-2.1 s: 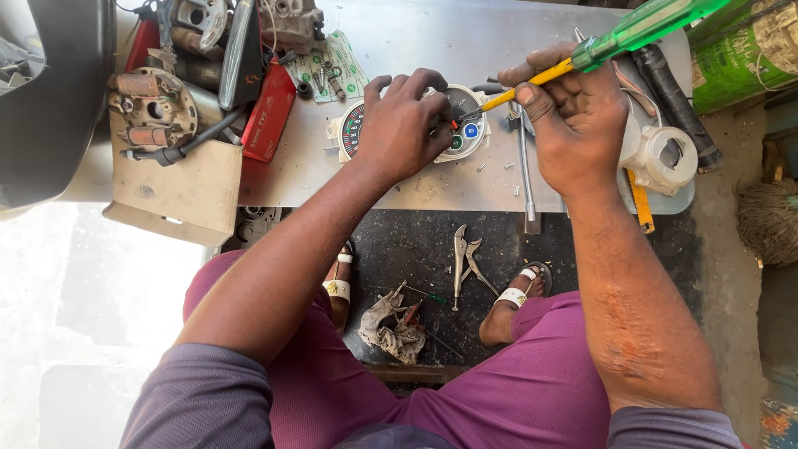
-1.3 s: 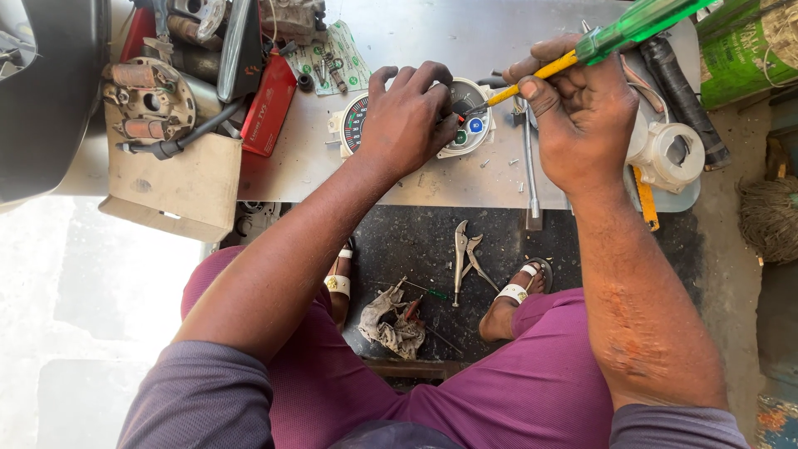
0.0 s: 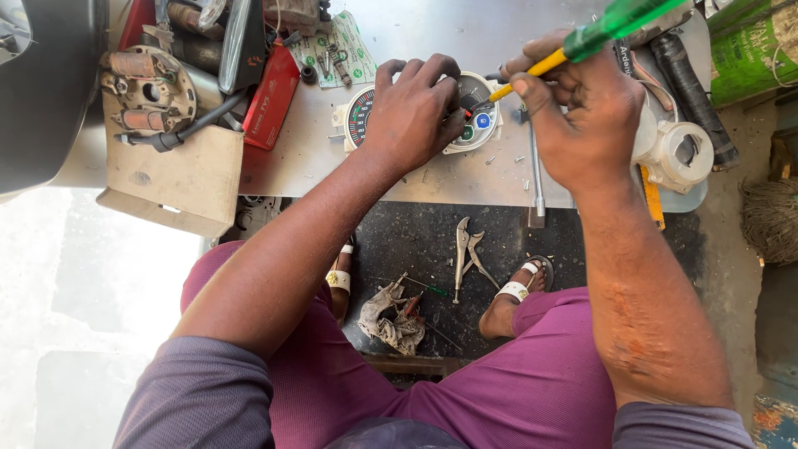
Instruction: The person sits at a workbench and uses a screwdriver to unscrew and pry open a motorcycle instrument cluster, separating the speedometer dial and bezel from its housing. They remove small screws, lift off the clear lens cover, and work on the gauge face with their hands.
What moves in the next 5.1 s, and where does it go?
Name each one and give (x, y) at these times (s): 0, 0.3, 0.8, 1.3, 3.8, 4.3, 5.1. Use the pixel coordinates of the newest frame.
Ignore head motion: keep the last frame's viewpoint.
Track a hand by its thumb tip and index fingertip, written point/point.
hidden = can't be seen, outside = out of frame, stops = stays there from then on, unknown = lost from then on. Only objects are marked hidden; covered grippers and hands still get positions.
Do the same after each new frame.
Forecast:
large green-handled screwdriver with yellow shaft: (570, 51) (550, 42) (557, 28) (564, 20) (534, 11) (552, 9) (545, 25)
left hand: (456, 115)/(446, 102) (456, 114)/(446, 97) (458, 114)/(445, 102) (456, 116)/(447, 99) (495, 87)/(497, 69) (495, 87)/(493, 70) (470, 69)/(476, 60)
right hand: (517, 74)/(536, 56) (509, 67)/(528, 47) (503, 59)/(525, 35) (520, 56)/(536, 18) outside (525, 39)/(529, 12) (513, 65)/(521, 35)

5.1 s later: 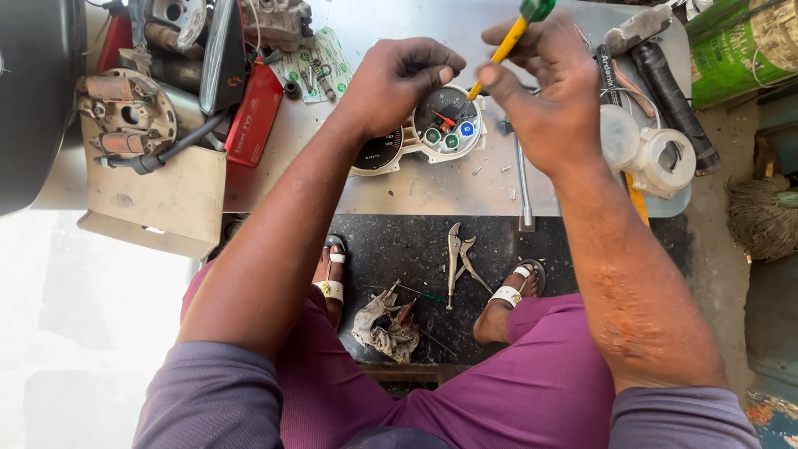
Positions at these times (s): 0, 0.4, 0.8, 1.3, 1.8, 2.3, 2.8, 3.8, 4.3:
large green-handled screwdriver with yellow shaft: (520, 26) (516, 31) (524, 27) (530, 48) (521, 43) (519, 42) (540, 24) (526, 44) (535, 44)
left hand: (451, 71)/(457, 62) (461, 106)/(468, 95) (457, 110)/(465, 95) (457, 119)/(461, 105) (480, 118)/(485, 103) (472, 114)/(480, 106) (437, 124)/(446, 102) (442, 133)/(444, 110) (441, 130)/(443, 109)
right hand: (491, 67)/(497, 37) (485, 75)/(500, 39) (487, 80)/(498, 45) (492, 88)/(509, 49) (493, 84)/(504, 57) (504, 75)/(501, 43) (498, 75)/(505, 35) (489, 84)/(497, 47) (494, 88)/(501, 50)

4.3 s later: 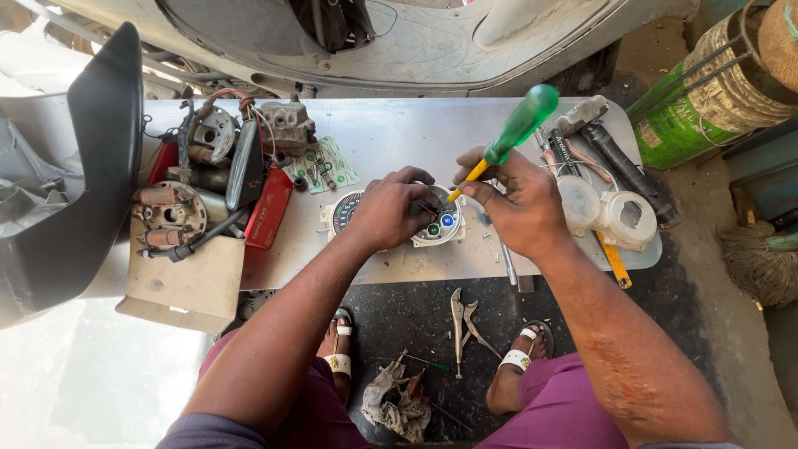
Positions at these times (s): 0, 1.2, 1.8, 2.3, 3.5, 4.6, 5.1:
large green-handled screwdriver with yellow shaft: (489, 158) (497, 161) (586, 155) (495, 196) (479, 210) (496, 204) (505, 203)
left hand: (430, 221)/(431, 204) (432, 223)/(439, 204) (437, 211)/(428, 209) (385, 174)/(394, 175) (423, 218)/(410, 211) stops
right hand: (462, 192)/(464, 164) (474, 188)/(473, 163) (531, 173)/(538, 150) (477, 198)/(473, 200) (461, 215)/(462, 202) (475, 210)/(480, 205) (481, 210)/(481, 200)

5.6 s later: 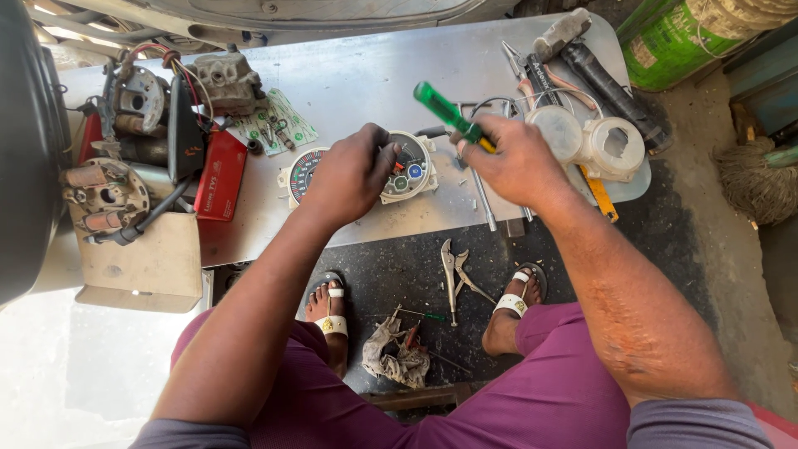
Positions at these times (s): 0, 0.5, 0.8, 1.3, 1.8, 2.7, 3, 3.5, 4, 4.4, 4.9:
large green-handled screwdriver with yellow shaft: (479, 137) (553, 110) (602, 126) (636, 131) (445, 318) (439, 358) stops
left hand: (396, 148)/(382, 148) (454, 188)/(451, 207) (448, 185)/(447, 184) (438, 178)/(445, 179) (342, 189)/(328, 159) (392, 215)/(365, 140) (392, 217)/(363, 139) (394, 215)/(369, 150) stops
right hand: (461, 146)/(463, 141) (530, 116)/(523, 110) (577, 132)/(566, 120) (609, 136)/(603, 128) (429, 344)/(424, 337) (395, 180)/(400, 168) (399, 179)/(407, 168) (403, 165)/(408, 154) (409, 170)/(398, 153) (408, 178)/(401, 149) (402, 178)/(393, 147)

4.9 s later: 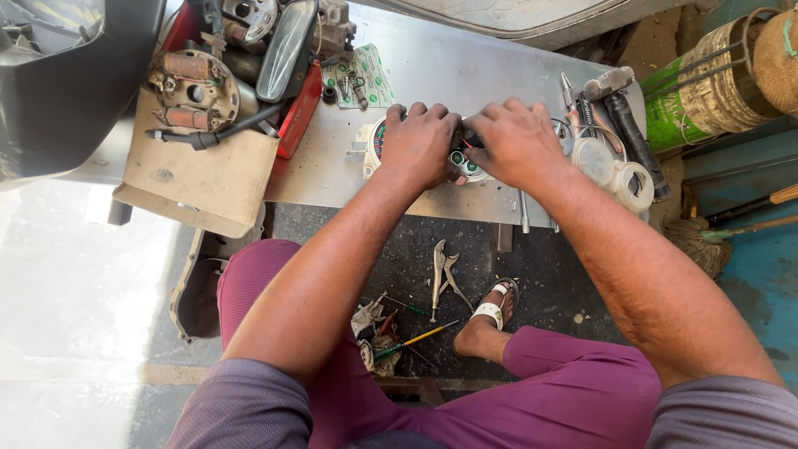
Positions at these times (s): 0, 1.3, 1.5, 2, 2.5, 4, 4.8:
white twin-dial instrument cluster: (428, 150) (434, 151) (440, 151) stops
left hand: (458, 184)/(453, 126) (459, 143)/(450, 132) (461, 143)/(450, 138) (463, 149)/(455, 141) (456, 153)/(451, 142) (452, 162)/(470, 145) (446, 163)/(472, 142)
right hand: (474, 158)/(474, 128) (512, 155)/(512, 146) (508, 166)/(508, 154) (499, 168)/(499, 152) (495, 163)/(494, 148) (501, 173)/(484, 158) (481, 166)/(490, 146)

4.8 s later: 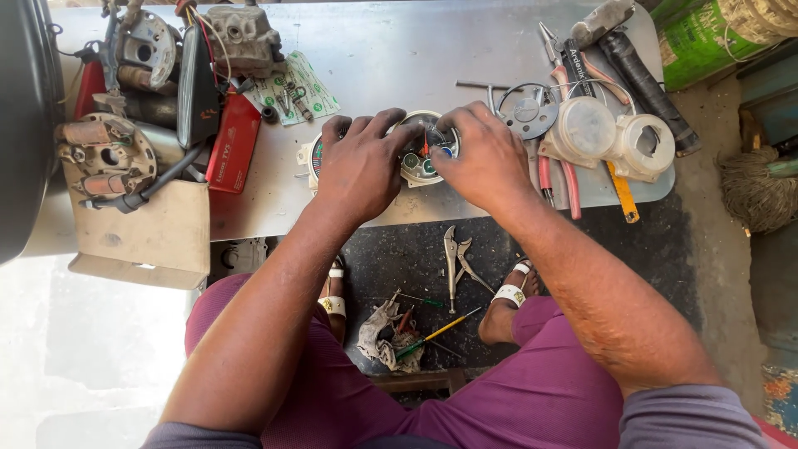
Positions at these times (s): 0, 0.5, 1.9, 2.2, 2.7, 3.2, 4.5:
small thin green-handled screwdriver: (420, 299) (420, 299) (420, 299) (420, 299) (420, 299) (420, 299) (486, 157)
left hand: (393, 160)/(418, 129) (391, 153)/(409, 121) (402, 142)/(399, 125) (405, 144)/(400, 123) (405, 153)/(401, 121) (399, 150)/(401, 128) (404, 152)/(412, 119)
right hand: (435, 155)/(443, 127) (434, 154)/(443, 133) (437, 147)/(442, 123) (435, 149)/(443, 117) (438, 149)/(445, 114) (443, 299)/(437, 295) (492, 176)/(487, 153)

